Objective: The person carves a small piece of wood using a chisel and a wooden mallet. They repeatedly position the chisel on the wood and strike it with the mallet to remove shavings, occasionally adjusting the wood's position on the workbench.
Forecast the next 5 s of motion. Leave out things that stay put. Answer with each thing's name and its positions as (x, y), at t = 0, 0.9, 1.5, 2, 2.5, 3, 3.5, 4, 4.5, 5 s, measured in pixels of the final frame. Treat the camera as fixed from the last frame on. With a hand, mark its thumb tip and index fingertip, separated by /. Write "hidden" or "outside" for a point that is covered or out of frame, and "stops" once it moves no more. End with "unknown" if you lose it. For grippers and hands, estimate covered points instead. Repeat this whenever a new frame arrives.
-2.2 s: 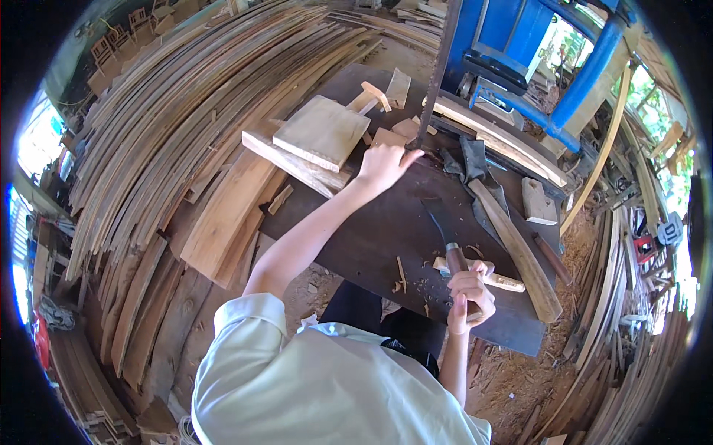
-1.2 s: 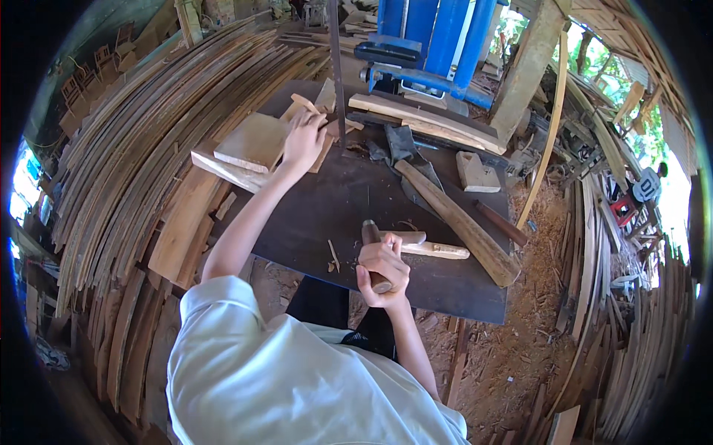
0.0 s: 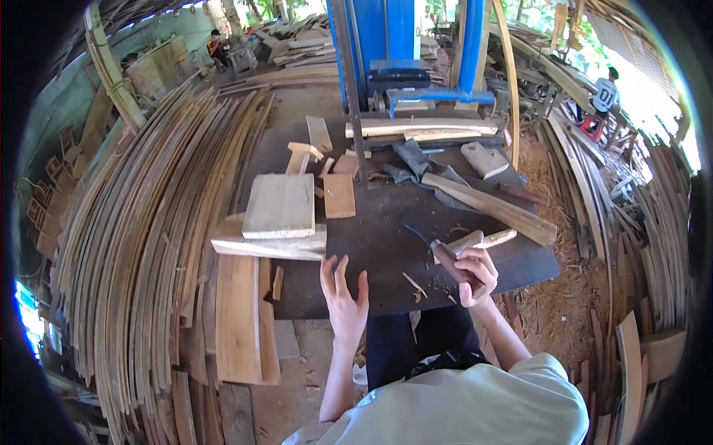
chisel with brown wooden handle: (446, 257) (439, 259) (509, 221) (538, 267) (534, 271) stops
pointed wooden stick: (440, 135) (440, 135) (440, 135) (440, 135) (440, 137) (454, 163) (407, 220) (397, 247) (401, 263) (348, 214)
notched carved wood piece: (485, 243) (485, 243) (485, 243) (485, 243) (476, 260) stops
left hand: (362, 276)/(346, 260) (354, 273)/(340, 258) (360, 270)/(351, 257) (425, 158)/(415, 143) (415, 145)/(409, 132) (426, 188)/(417, 187) (373, 255)/(368, 246) (349, 280)/(338, 256) (354, 287)/(348, 267) (364, 257)/(346, 246)
right hand: (458, 283)/(460, 262) (439, 278)/(445, 272) (541, 232)/(538, 239) (563, 284)/(559, 290) (563, 297)/(556, 300) (554, 297)/(551, 300) (545, 293)/(546, 300) (545, 293)/(547, 300) (548, 297)/(548, 301) (550, 297)/(549, 301)

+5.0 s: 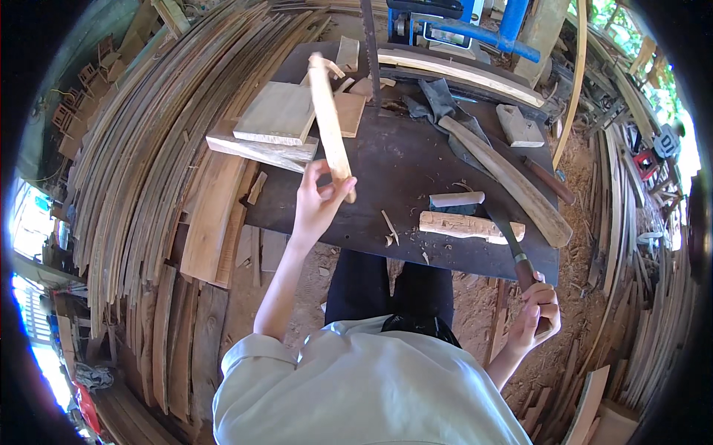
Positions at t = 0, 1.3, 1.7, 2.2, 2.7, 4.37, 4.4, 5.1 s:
chisel with brown wooden handle: (524, 268) (522, 269) (548, 257) (505, 172) (424, 116) (434, 144) (431, 144) (524, 230)
pointed wooden stick: (330, 125) (363, 131) (384, 137) (395, 127) (386, 124) (394, 129) (394, 130) (373, 139)
left hand: (351, 181)/(336, 165) (345, 85)/(356, 77) (389, 87)/(394, 85) (404, 64)/(403, 71) (382, 74)/(399, 75) (394, 82)/(412, 78) (392, 80)/(409, 76) (329, 89)/(336, 88)
right hand: (534, 307)/(532, 311) (532, 304)/(530, 310) (568, 288)/(565, 290) (565, 123)/(550, 155) (446, 36)/(462, 89) (467, 102)/(461, 113) (471, 102)/(467, 120) (588, 245)/(584, 267)

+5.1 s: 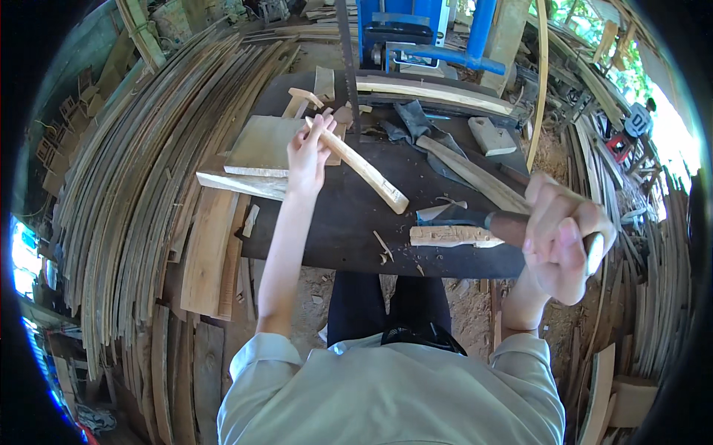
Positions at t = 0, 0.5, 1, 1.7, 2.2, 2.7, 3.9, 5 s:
chisel with brown wooden handle: (510, 228) (444, 210) (377, 184) (367, 172) (370, 173) (353, 182) (338, 153) (351, 149)
pointed wooden stick: (359, 165) (358, 222) stops
long wooden club mallet: (481, 179) (481, 179) (481, 179) (481, 179) (481, 179) (481, 179) (481, 179) (571, 73)
left hand: (315, 119)/(320, 118) (322, 225)/(316, 215) (276, 216)/(279, 202) (278, 227)/(285, 208) (278, 227)/(286, 209) (338, 199)/(339, 173) (303, 149)/(354, 165) (314, 151)/(363, 172)
right hand: (565, 229)/(566, 250) (508, 167)/(498, 199) (400, 132)/(423, 160) (396, 109)/(417, 140) (403, 111)/(421, 142) (362, 122)/(392, 152) (494, 169)/(499, 150) (563, 160)/(578, 97)

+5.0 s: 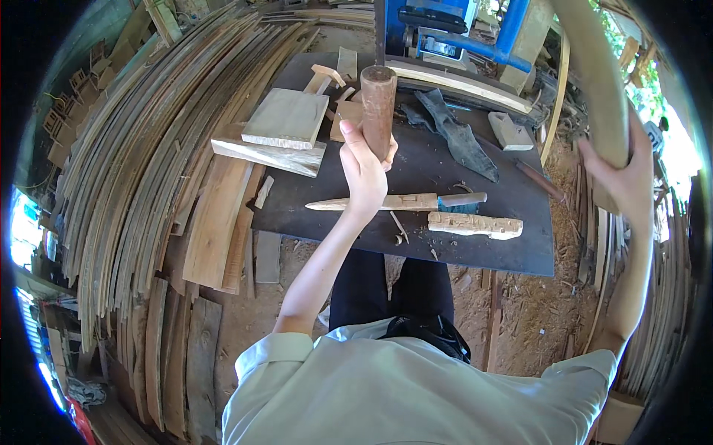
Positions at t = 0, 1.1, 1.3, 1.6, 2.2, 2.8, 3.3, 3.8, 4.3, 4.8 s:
chisel with brown wooden handle: (378, 125) (381, 129) (397, 126) (393, 126) (394, 126) (312, 164) (273, 196) (285, 204) (297, 183) (317, 140)
pointed wooden stick: (384, 202) (384, 202) (384, 202) (384, 202) (384, 202) (384, 202) (384, 202) (368, 202) (373, 195) (378, 195)
long wooden club mallet: (596, 72) (528, 72) (611, 86) (613, 87) (531, 93) (482, 166) (478, 164) (492, 174) stops
left hand: (341, 122)/(386, 149) (348, 124)/(393, 142) (356, 123)/(401, 144) (354, 123)/(399, 142) (357, 123)/(397, 146) (271, 157)/(326, 160) (214, 210)/(273, 191) (241, 215)/(297, 194) (262, 191)/(314, 177) (318, 132)/(341, 150)
right hand: (581, 155)/(598, 99) (581, 136)/(584, 79) (587, 120)/(604, 80) (590, 118)/(603, 70) (569, 142)/(575, 90) (504, 198)/(517, 176) (501, 190)/(510, 167) (398, 211)/(389, 196) (394, 197)/(389, 192) (392, 200)/(387, 193)

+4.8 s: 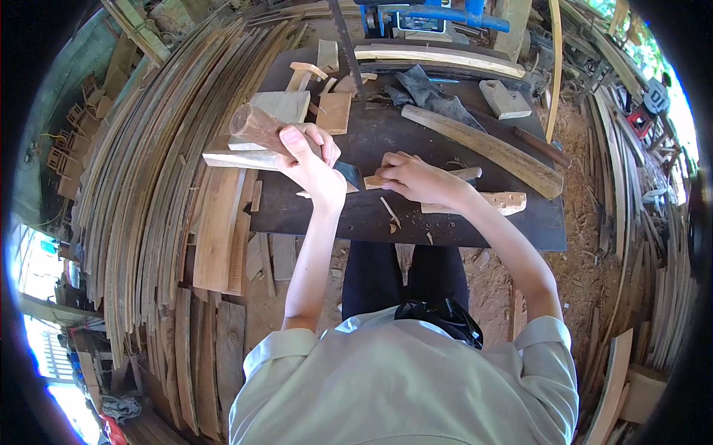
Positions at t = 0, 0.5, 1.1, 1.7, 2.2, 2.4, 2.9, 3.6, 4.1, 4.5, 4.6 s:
chisel with brown wooden handle: (285, 140) (290, 127) (294, 114) (311, 103) (322, 98) (327, 95) (340, 95) (350, 93) stops
long wooden club mallet: (487, 146) (487, 146) (487, 146) (487, 146) (477, 139) (482, 139) (467, 64) (441, 26) (452, 16) (476, 12) (547, 6)
left hand: (280, 133)/(314, 144) (284, 115)/(316, 135) (292, 101)/(323, 127) (316, 82)/(337, 115) (338, 80)/(349, 107) (345, 81)/(354, 101) (361, 82)/(365, 105) (372, 84)/(373, 107) (371, 84)/(372, 109) (374, 80)/(374, 107) (377, 81)/(376, 107)
right hand: (386, 186)/(380, 179) (386, 187)/(381, 179) (386, 186)/(380, 179) (389, 186)/(380, 176) (518, 167)/(504, 132) (531, 183)/(526, 151) (551, 134)/(556, 93) (566, 90)/(573, 38) (581, 100)/(588, 36) (592, 99)/(599, 32) (603, 86)/(616, 31)

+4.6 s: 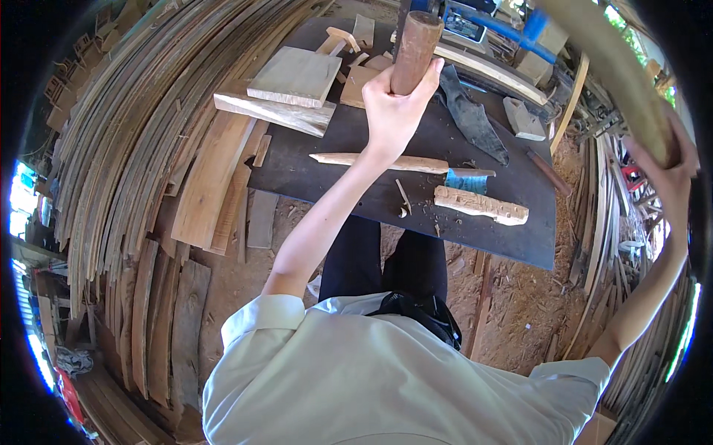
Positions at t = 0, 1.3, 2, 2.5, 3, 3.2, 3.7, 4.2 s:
chisel with brown wooden handle: (411, 65) (386, 79) (393, 67) (382, 64) (378, 63) (376, 63) (441, 122) (461, 164)
long wooden club mallet: (607, 61) (505, 162) stops
left hand: (439, 66)/(427, 90) (414, 47)/(410, 57) (422, 58)/(412, 87) (411, 58)/(403, 83) unknown
right hand: (629, 138)/(651, 99) (533, 212)/(545, 187) (464, 282)/(456, 274) (429, 297)/(415, 301) (428, 297)/(414, 302) (427, 297)/(417, 296) (436, 167)/(477, 84) (450, 148)/(455, 156)

